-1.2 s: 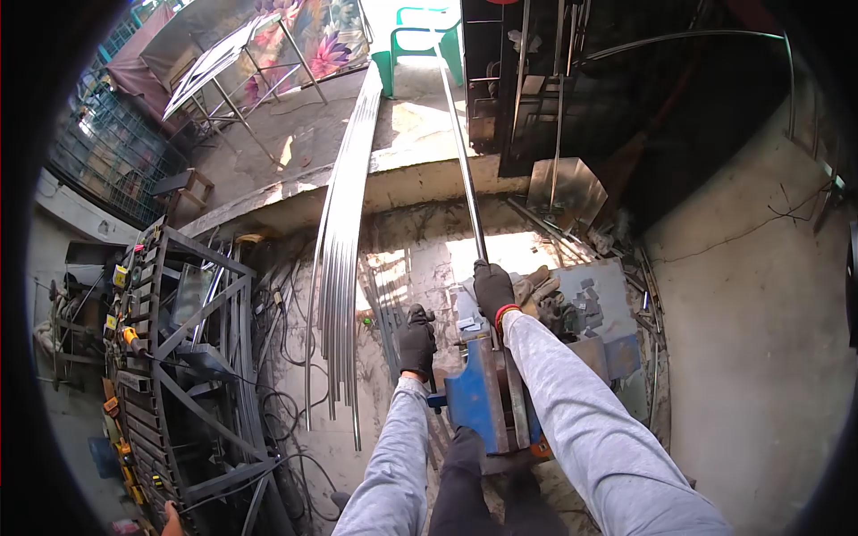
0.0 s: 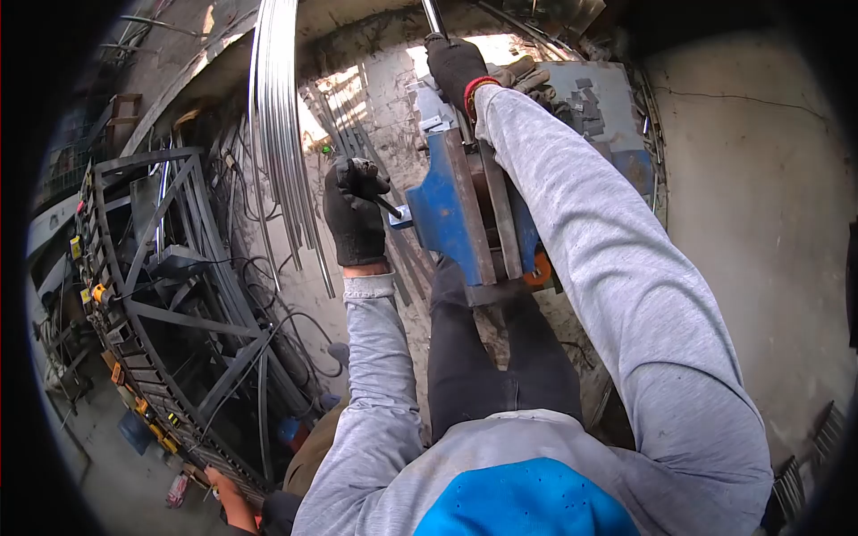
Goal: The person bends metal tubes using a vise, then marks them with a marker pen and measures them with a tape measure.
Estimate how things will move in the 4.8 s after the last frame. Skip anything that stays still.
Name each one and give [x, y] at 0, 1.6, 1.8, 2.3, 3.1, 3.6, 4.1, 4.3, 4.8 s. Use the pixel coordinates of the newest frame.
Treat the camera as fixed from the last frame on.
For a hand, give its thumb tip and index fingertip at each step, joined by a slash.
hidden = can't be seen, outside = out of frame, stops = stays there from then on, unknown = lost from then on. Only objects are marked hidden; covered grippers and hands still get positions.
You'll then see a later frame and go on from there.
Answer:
long steel tube: [433, 16] [423, 2] [440, 38] [449, 66] [439, 31] [432, 8] [461, 100] stops
short steel extension pipe: hidden hidden hidden hidden hidden hidden [571, 244] [571, 244] [554, 244]
vise handle bar: [385, 205] [408, 256] [414, 258] [414, 249] [418, 230] [387, 241] [439, 164] [449, 165] [449, 181]
left hand: [330, 168]/[358, 162] [425, 300]/[425, 303] [435, 307]/[434, 309] [430, 285]/[428, 287] [431, 259]/[431, 255] [400, 260]/[382, 246] [471, 194]/[446, 170] stops
right hand: [429, 38]/[431, 60] [442, 77]/[457, 85] [471, 69]/[460, 80] [431, 93]/[450, 111] [444, 84]/[453, 88] [439, 73]/[465, 67] [640, 249]/[645, 247] [601, 283]/[608, 277] [600, 243]/[599, 231]

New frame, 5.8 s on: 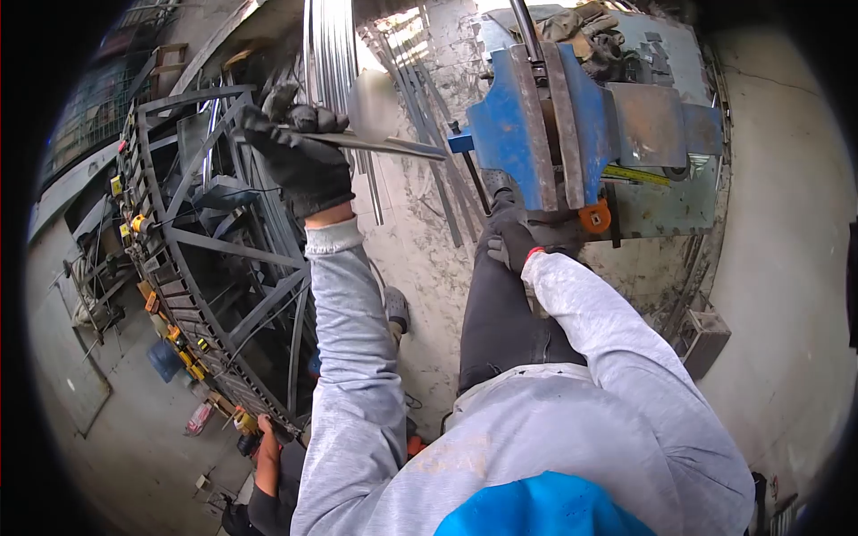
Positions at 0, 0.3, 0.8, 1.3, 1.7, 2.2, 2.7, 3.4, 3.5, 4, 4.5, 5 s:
short steel extension pipe: [359, 143] [408, 71] [416, 48] [396, 20] [402, 26] [393, 39] [393, 193] [445, 307] [446, 295] [453, 257] [452, 224] [447, 284]
vise handle bar: [473, 172] [476, 181] [471, 171] [448, 115] [451, 118] [443, 110] [448, 155] [463, 205] [466, 201] [473, 177] [461, 160] [469, 181]
left hand: [245, 123]/[292, 93] outside/[379, 4] outside outside outside outside [327, 167]/[334, 159] [422, 361]/[410, 321] [443, 354]/[441, 337] [475, 331]/[462, 338] [468, 280]/[464, 292] [461, 351]/[457, 360]
right hand: [492, 228]/[485, 228] [485, 218]/[482, 214] [473, 220]/[472, 208] [446, 171]/[453, 163] [518, 139]/[564, 87] [521, 138]/[561, 90] [521, 134]/[560, 91] [521, 135]/[559, 91] [522, 136]/[561, 91] [527, 139]/[565, 95] [524, 135]/[561, 94] [524, 132]/[556, 88]

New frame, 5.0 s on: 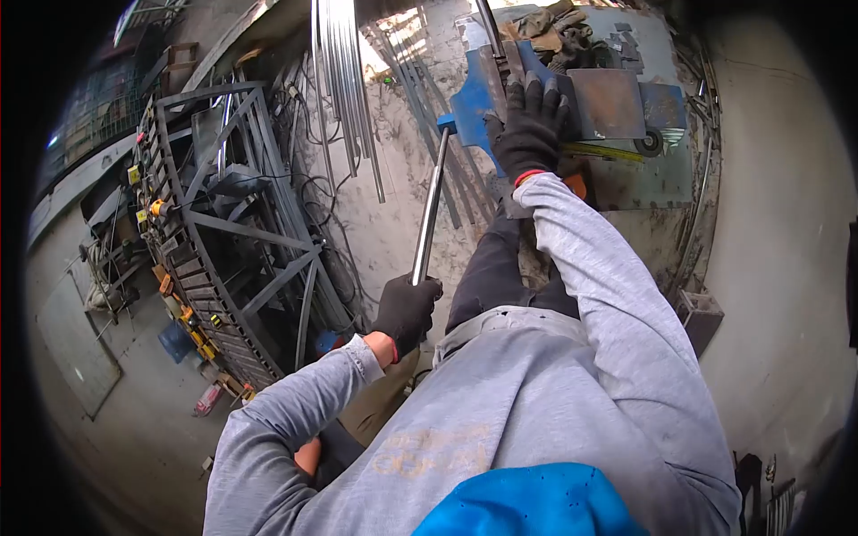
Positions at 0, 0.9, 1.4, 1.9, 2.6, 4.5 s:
short steel extension pipe: [428, 230] [471, 237] [483, 215] [486, 205] [432, 287] hidden
vise handle bar: [442, 150] [459, 158] [476, 138] [475, 128] [456, 185] hidden
left hand: [440, 286]/[437, 295] [478, 273]/[473, 276] [489, 244]/[484, 249] [490, 233]/[488, 235] [435, 315]/[442, 309] unknown

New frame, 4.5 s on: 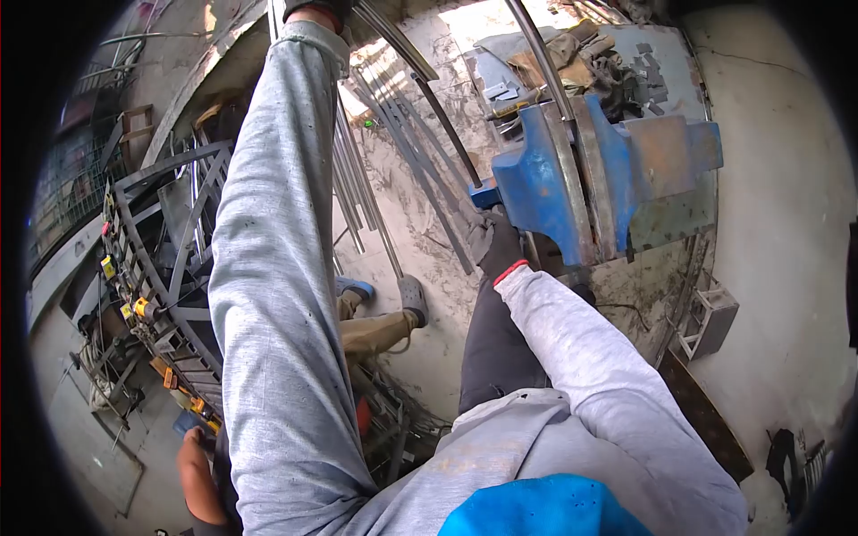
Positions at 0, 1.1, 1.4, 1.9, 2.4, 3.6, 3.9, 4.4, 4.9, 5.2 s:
short steel extension pipe: hidden [387, 32] [381, 28] [386, 42] [384, 43] [390, 50] [399, 65] [523, 437] [539, 431] [533, 402]
vise handle bar: hidden [448, 129] [449, 128] [451, 135] [452, 138] [447, 144] [447, 145] [506, 273] [546, 353] [553, 325]

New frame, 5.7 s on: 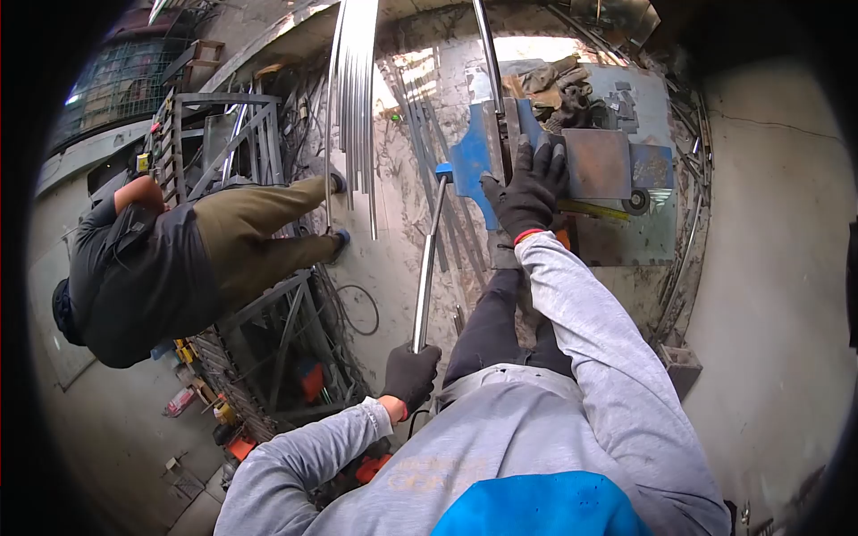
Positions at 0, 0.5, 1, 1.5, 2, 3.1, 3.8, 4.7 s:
short steel extension pipe: [424, 295] [441, 304] [459, 298] [471, 276] [474, 266] [419, 370] [395, 128] [419, 88]
vise handle bar: [438, 205] [438, 214] [455, 213] [467, 198] [470, 186] [449, 232] [463, 207] [439, 147]
left hand: [436, 353]/[435, 368] [452, 346]/[452, 355] [467, 330]/[461, 331] [476, 302]/[473, 307] [478, 290]/[476, 294] [410, 379]/[429, 365] [361, 60]/[371, 70] [393, 2]/[405, 29]
right hand: [486, 177]/[527, 139] [485, 178]/[529, 137] [485, 178]/[529, 140] [490, 174]/[526, 144] [482, 182]/[518, 142] [486, 175]/[529, 136] [462, 246]/[457, 249] [439, 200]/[450, 186]

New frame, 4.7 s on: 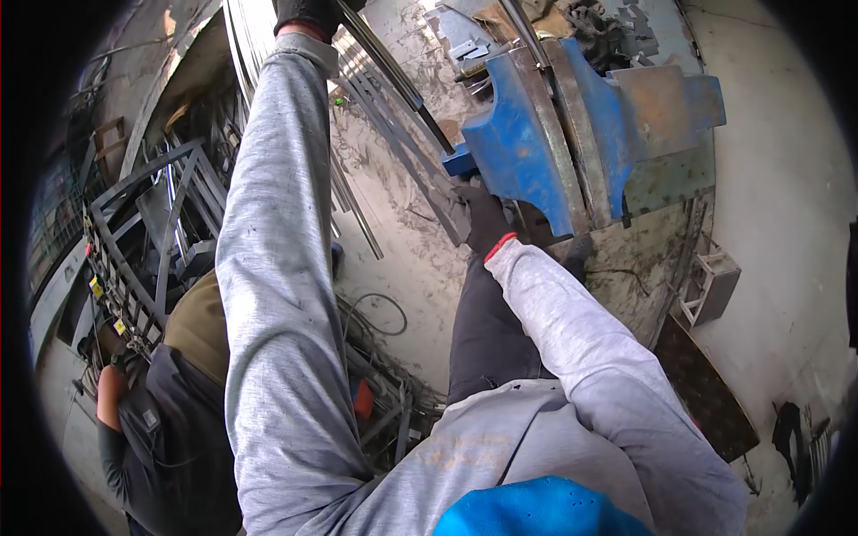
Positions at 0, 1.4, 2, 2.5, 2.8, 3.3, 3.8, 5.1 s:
short steel extension pipe: [379, 56] [360, 57] [464, 339] [508, 393] [509, 388] [495, 322] [489, 321] [500, 256]
vise handle bar: [434, 130] [432, 133] [507, 262] [528, 323] [529, 307] [516, 213] [492, 207] [470, 178]
left hand: outside outside [283, 418]/[326, 373] [491, 419]/[475, 415] [506, 432]/[489, 392] [507, 386]/[515, 401] [521, 384]/[521, 398] [517, 289]/[514, 294]
right hand: [456, 198]/[460, 173] [549, 181]/[599, 107] [556, 181]/[608, 118] [556, 183]/[610, 124] [555, 181]/[607, 119] [561, 181]/[605, 114] [552, 180]/[594, 114] [545, 178]/[597, 110]

